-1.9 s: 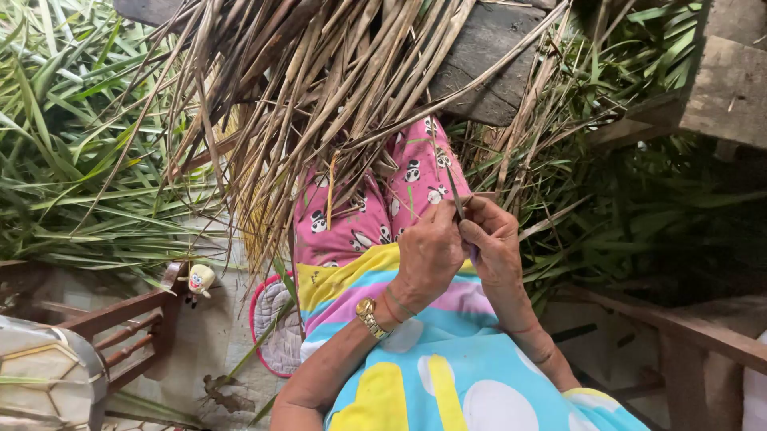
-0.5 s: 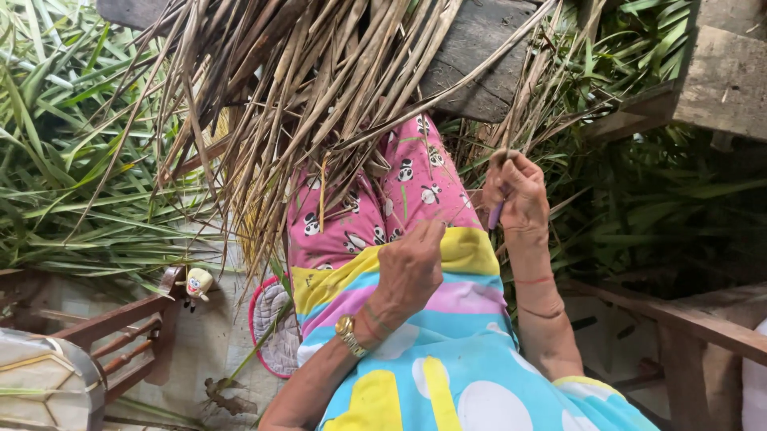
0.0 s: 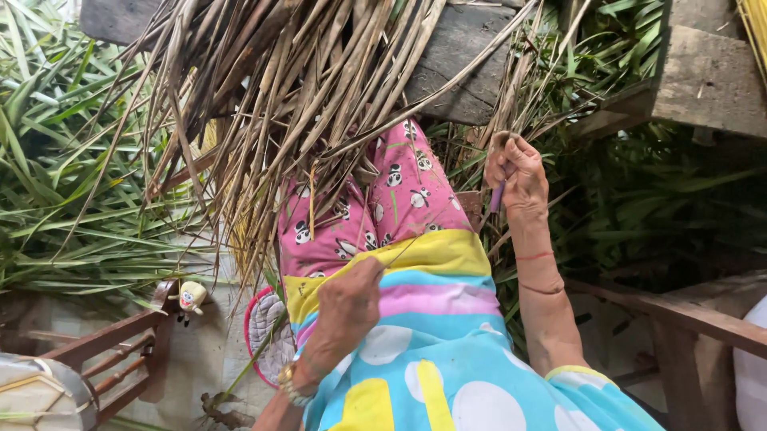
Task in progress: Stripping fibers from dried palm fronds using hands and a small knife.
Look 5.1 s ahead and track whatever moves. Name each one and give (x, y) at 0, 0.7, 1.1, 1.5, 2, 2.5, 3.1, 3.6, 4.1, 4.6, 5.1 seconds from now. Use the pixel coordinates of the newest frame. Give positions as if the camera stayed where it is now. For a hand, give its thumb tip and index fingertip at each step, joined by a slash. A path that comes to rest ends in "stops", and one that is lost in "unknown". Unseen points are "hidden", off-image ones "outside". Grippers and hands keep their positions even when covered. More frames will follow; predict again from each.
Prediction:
small knife with purple handle: (500, 182) (534, 157) (522, 152) (520, 144) (545, 145) (556, 151) (442, 176) (442, 176) (434, 170) (457, 166) (495, 171)
thin palm leaf midrib: (434, 223) (411, 223) (392, 216) (387, 227) (366, 241) (363, 232) (427, 178) (434, 176) (433, 177) (441, 183) (447, 198)
left hand: (376, 278)/(379, 281) (293, 308)/(295, 307) (262, 319)/(265, 316) (251, 334)/(258, 329) (194, 359)/(198, 350) (184, 328)/(187, 317) (404, 201)/(408, 194) (430, 182)/(435, 181) (428, 185)/(434, 184) (432, 198)/(435, 199) (415, 233)/(416, 235)
right hand: (507, 138)/(499, 138) (545, 115)/(535, 117) (525, 115)/(522, 118) (523, 107)/(524, 114) (557, 105)/(548, 108) (560, 120)/(558, 122) (437, 179)/(436, 164) (441, 181)/(441, 166) (433, 180)/(434, 172) (452, 169)/(452, 162) (498, 132)/(492, 131)

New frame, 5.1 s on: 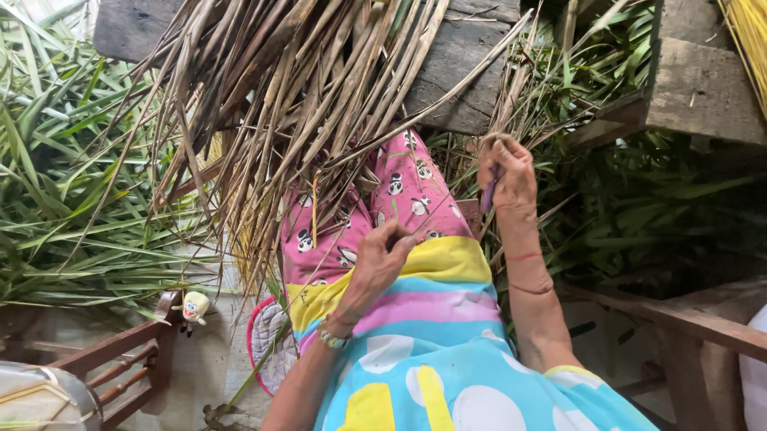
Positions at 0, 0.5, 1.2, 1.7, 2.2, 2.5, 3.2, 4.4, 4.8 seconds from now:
small knife with purple handle: (493, 180) (494, 173) (507, 159) (513, 153) (519, 145) (540, 134) (551, 150) (506, 208) (510, 204)
thin palm leaf midrib: (446, 206) (425, 220) (410, 228) (392, 242) (377, 246) (374, 248) (394, 214) (471, 207) (468, 216)
left hand: (414, 240)/(415, 243) (373, 275)/(374, 280) (322, 313)/(319, 321) (277, 342)/(279, 344) (246, 356)/(245, 356) (220, 367)/(218, 377) (383, 228)/(384, 230) (448, 231)/(446, 239) (430, 246)/(430, 252)
right hand: (494, 142)/(489, 141) (499, 131)/(489, 128) (514, 116)/(502, 115) (517, 111)/(510, 114) (521, 105)/(509, 107) (544, 98)/(536, 102) (549, 165)/(551, 153) (501, 181)/(494, 174) (515, 172)/(505, 165)

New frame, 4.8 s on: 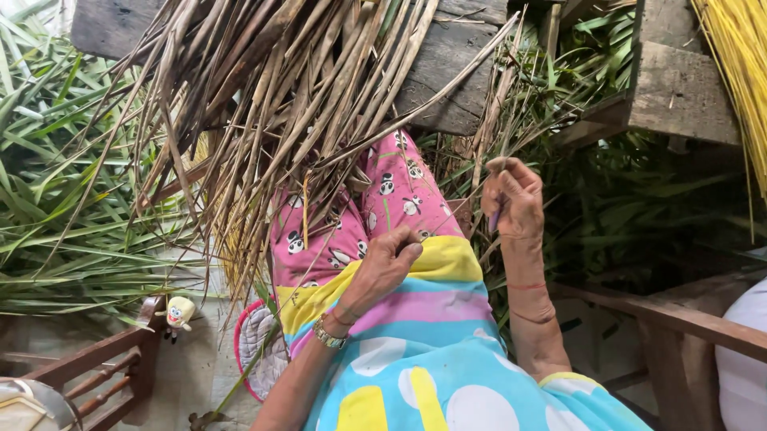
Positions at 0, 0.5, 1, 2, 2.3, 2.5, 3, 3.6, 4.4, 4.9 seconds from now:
small knife with purple handle: (496, 204) (465, 218) (495, 200) (475, 203) (495, 191) (502, 188) (524, 175) (533, 162) (538, 156) (552, 148)
thin palm leaf midrib: (455, 215) (440, 221) (442, 217) (434, 213) (432, 217) (430, 222) (422, 226) (403, 233) (394, 232) (383, 236)
left hand: (418, 246)/(419, 252) (425, 233)/(426, 238) (406, 251)/(405, 256) (411, 238)/(408, 246) (390, 261)/(389, 262) (377, 271)/(375, 274) (338, 290)/(337, 292) (296, 314)/(294, 319) (267, 330)/(267, 331) unknown
right hand: (501, 172)/(491, 165) (449, 212)/(449, 207) (493, 169)/(486, 165) (467, 181)/(461, 174) (494, 160)/(486, 159) (504, 155)/(494, 153) (535, 137)/(523, 137) (547, 119)/(532, 120) (548, 110)/(534, 109) (564, 98)/(553, 98)

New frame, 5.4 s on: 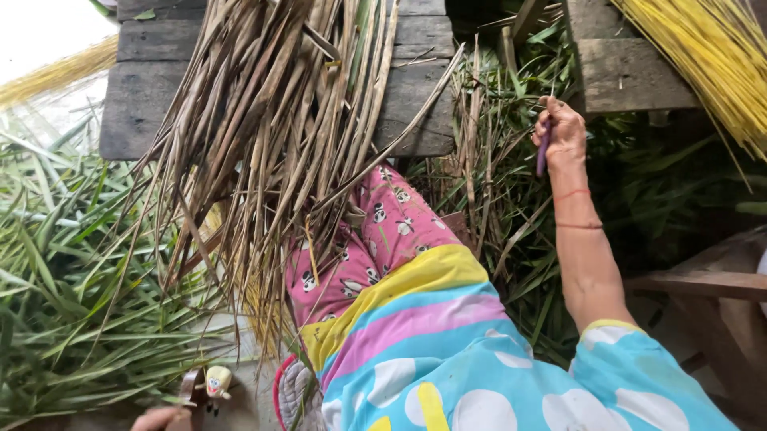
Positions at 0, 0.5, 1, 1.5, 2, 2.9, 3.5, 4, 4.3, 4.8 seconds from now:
small knife with purple handle: (546, 135) (464, 212) (448, 214) (458, 217) (457, 201) (515, 193) (465, 224) (499, 192) (478, 215) (468, 224)
thin palm leaf midrib: (390, 237) (396, 199) (432, 223) (434, 214) (436, 203) (427, 209) (441, 212) (447, 212) (442, 212) (441, 213)
right hand: (544, 94)/(539, 97) (443, 192)/(435, 180) (433, 190)/(423, 186) (440, 201)/(434, 192) (445, 197)/(445, 190) (500, 167)/(496, 161) (447, 208)/(439, 201) (497, 148)/(491, 149) (462, 192)/(459, 194) (453, 201)/(447, 197)

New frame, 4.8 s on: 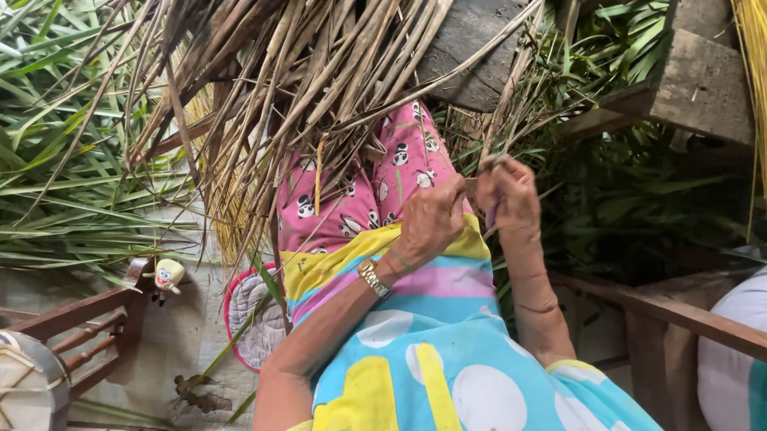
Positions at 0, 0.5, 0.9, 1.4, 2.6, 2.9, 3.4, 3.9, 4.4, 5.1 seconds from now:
small knife with purple handle: (494, 201) (505, 184) (553, 162) (521, 198) hidden hidden hidden hidden hidden (496, 160)
thin palm leaf midrib: (472, 181) (477, 183) (444, 190) (98, 178) (146, 260) (165, 270) (222, 234) (222, 221) hidden hidden
left hand: (462, 196)/(464, 196) (452, 211)/(451, 218) (424, 216)/(423, 219) (159, 210)/(181, 198) (126, 303)/(123, 302) (148, 318)/(146, 323) (218, 296)/(213, 290) (239, 269)/(235, 272) (223, 221)/(227, 216) (157, 264)/(145, 266)
right hand: (487, 172)/(482, 165) (514, 147)/(503, 146) (555, 139)/(550, 140) (517, 163)/(525, 175) (499, 163)/(507, 173) (494, 171)/(504, 186) (497, 174)/(501, 187) (500, 164)/(494, 171) (493, 178)/(495, 185) (490, 103)/(490, 108)

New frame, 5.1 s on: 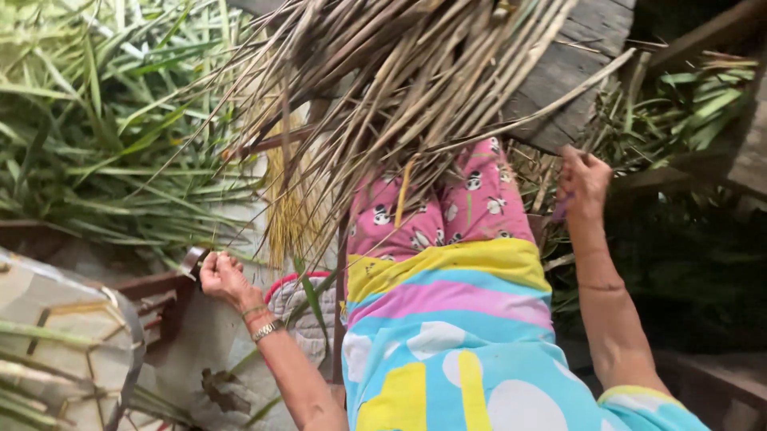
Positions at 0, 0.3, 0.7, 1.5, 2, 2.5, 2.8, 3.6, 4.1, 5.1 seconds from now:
small knife with purple handle: (563, 201) (554, 144) (557, 146) (574, 173) (513, 172) (590, 176) (603, 175) (601, 155) (691, 164) (562, 183)
narrow dried palm leaf: (539, 114) (539, 114) (556, 106) (583, 84) (561, 76) (599, 122) (549, 78) (516, 56) (498, 80) (506, 82)
broad dried palm leaf: hidden hidden (545, 37) (539, 54) (525, 60) (652, 132) (651, 141) (644, 99) (717, 119) (593, 98)
left hand: (225, 253)/(213, 253) (218, 252)/(199, 244) (235, 230)/(222, 215) (457, 178)/(454, 167) (468, 160)/(469, 159) (468, 147)/(470, 143) (474, 144)/(472, 144) (518, 139)/(520, 131) (475, 149)/(474, 137) (525, 170)/(526, 168)
right hand: (564, 146)/(564, 151) (548, 108)/(538, 125) (562, 96)/(560, 114) (583, 136)/(561, 118) (502, 139)/(504, 151) (572, 154)/(564, 182) (593, 155)/(576, 188) (606, 137)/(578, 148) (709, 136)/(676, 148) (565, 202)/(562, 191)

